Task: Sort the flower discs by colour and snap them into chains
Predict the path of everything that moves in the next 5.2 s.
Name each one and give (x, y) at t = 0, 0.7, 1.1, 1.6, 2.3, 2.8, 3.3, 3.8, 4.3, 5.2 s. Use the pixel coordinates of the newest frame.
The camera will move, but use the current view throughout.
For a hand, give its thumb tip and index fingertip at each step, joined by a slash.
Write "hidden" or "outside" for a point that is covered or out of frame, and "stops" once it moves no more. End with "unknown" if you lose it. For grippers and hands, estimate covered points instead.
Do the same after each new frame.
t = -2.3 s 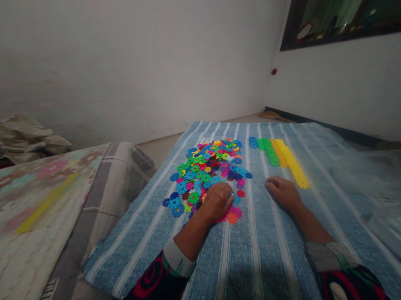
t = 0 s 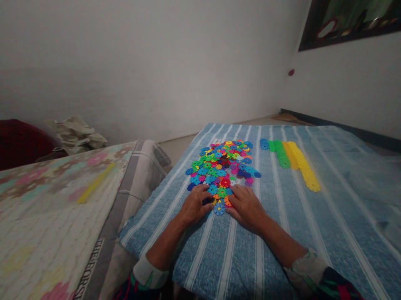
golden yellow flower disc: hidden (220, 191) (191, 200) (191, 200) hidden hidden (192, 200) (198, 190) (233, 188) (236, 192)
left hand: (211, 206)/(213, 200) (218, 188)/(217, 195) (230, 196)/(228, 201) (221, 200)/(221, 189) (210, 189)/(210, 193) (211, 194)/(214, 191) (189, 202)/(191, 200) (196, 196)/(196, 197) (232, 189)/(232, 188) (236, 193)/(235, 193)
right hand: (226, 210)/(227, 202) (228, 200)/(225, 195) (232, 196)/(232, 201) (239, 191)/(239, 196) (244, 191)/(244, 194) (244, 192)/(244, 196) (244, 192)/(243, 195) (243, 192)/(242, 196) (240, 192)/(235, 194) (239, 193)/(237, 196)

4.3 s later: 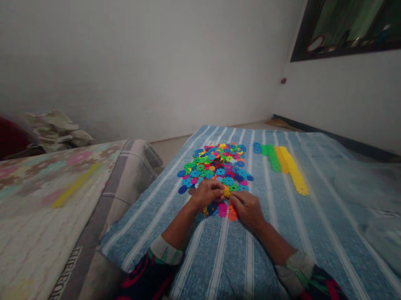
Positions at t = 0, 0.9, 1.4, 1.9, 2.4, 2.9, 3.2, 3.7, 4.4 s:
golden yellow flower disc: hidden hidden hidden hidden (205, 196) (206, 194) (206, 185) (224, 193) (231, 194)
left hand: (225, 193)/(224, 192) (229, 197)/(228, 197) (210, 191)/(208, 195) (202, 185)/(204, 186) (205, 200)/(207, 201) (205, 201)/(204, 199) (206, 187)/(201, 190) (225, 198)/(220, 198) (226, 198)/(225, 199)

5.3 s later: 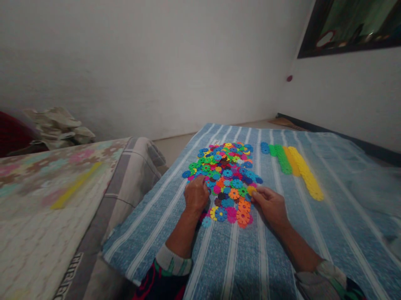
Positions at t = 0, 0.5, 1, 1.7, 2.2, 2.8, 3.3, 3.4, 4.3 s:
golden yellow flower disc: (251, 191) (252, 189) (257, 183) (300, 165) (296, 167) stops
golden yellow flower disc: (251, 191) (252, 189) (256, 183) (299, 166) (297, 168) (298, 167) (296, 171) stops
left hand: (204, 183)/(206, 179) (223, 190)/(223, 191) (223, 187)/(223, 188) (222, 184)/(221, 185) (222, 184)/(221, 187) stops
right hand: (251, 192)/(251, 192) (252, 191)/(251, 191) (256, 186)/(254, 186) (298, 168)/(298, 167) (298, 169)/(296, 169) (299, 168)/(297, 166) (294, 172)/(295, 170) (295, 173)/(296, 171) (298, 172)/(297, 171)

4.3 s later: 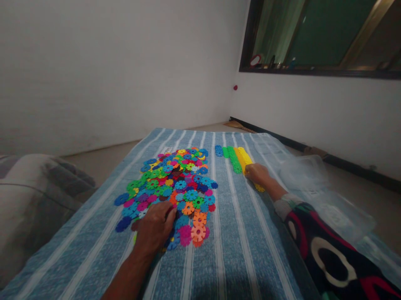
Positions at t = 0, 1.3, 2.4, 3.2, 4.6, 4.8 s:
left hand: (175, 209)/(174, 213) (189, 221)/(187, 209) (169, 218)/(170, 216) (163, 213)/(164, 208) (171, 193)/(171, 194) (168, 195)/(170, 192)
right hand: (247, 174)/(247, 173) (215, 206)/(215, 209) stops

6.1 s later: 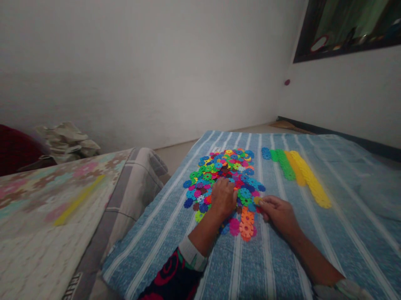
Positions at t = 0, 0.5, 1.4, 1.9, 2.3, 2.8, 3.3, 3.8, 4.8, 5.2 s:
golden yellow flower disc: (257, 201) (256, 201) (256, 201) (257, 201) (258, 198) (260, 195) (262, 193) (262, 192) (272, 185) (302, 176)
left hand: (237, 192)/(236, 191) (241, 195)/(230, 189) (249, 202)/(240, 192) (248, 202)/(241, 192) (226, 189)/(225, 189) (243, 199)/(245, 193) (245, 198)/(246, 192) (257, 208)/(259, 199) (254, 207)/(257, 197) (253, 207)/(256, 198)
right hand: (258, 201)/(259, 208) (258, 202)/(259, 208) (257, 202)/(259, 209) (258, 201)/(259, 207) (259, 199)/(259, 204) (261, 196)/(262, 201) (262, 194)/(263, 200) (262, 192)/(262, 198) (273, 186)/(270, 190) (303, 176)/(302, 179)

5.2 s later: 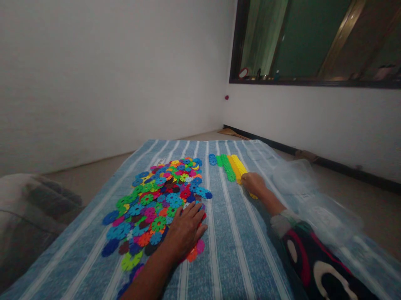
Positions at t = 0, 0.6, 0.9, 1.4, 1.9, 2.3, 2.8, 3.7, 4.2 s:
left hand: (204, 225)/(206, 214) (205, 227)/(207, 215) (207, 230)/(208, 218) (208, 233)/(208, 220) (177, 211)/(169, 213) (176, 212)/(169, 212) (178, 207)/(174, 214) (181, 204)/(179, 213) (179, 209)/(178, 212)
right hand: (243, 180)/(243, 182) (240, 184)/(239, 184) (239, 186)/(240, 189) (221, 205)/(223, 208) (221, 212)/(219, 215) stops

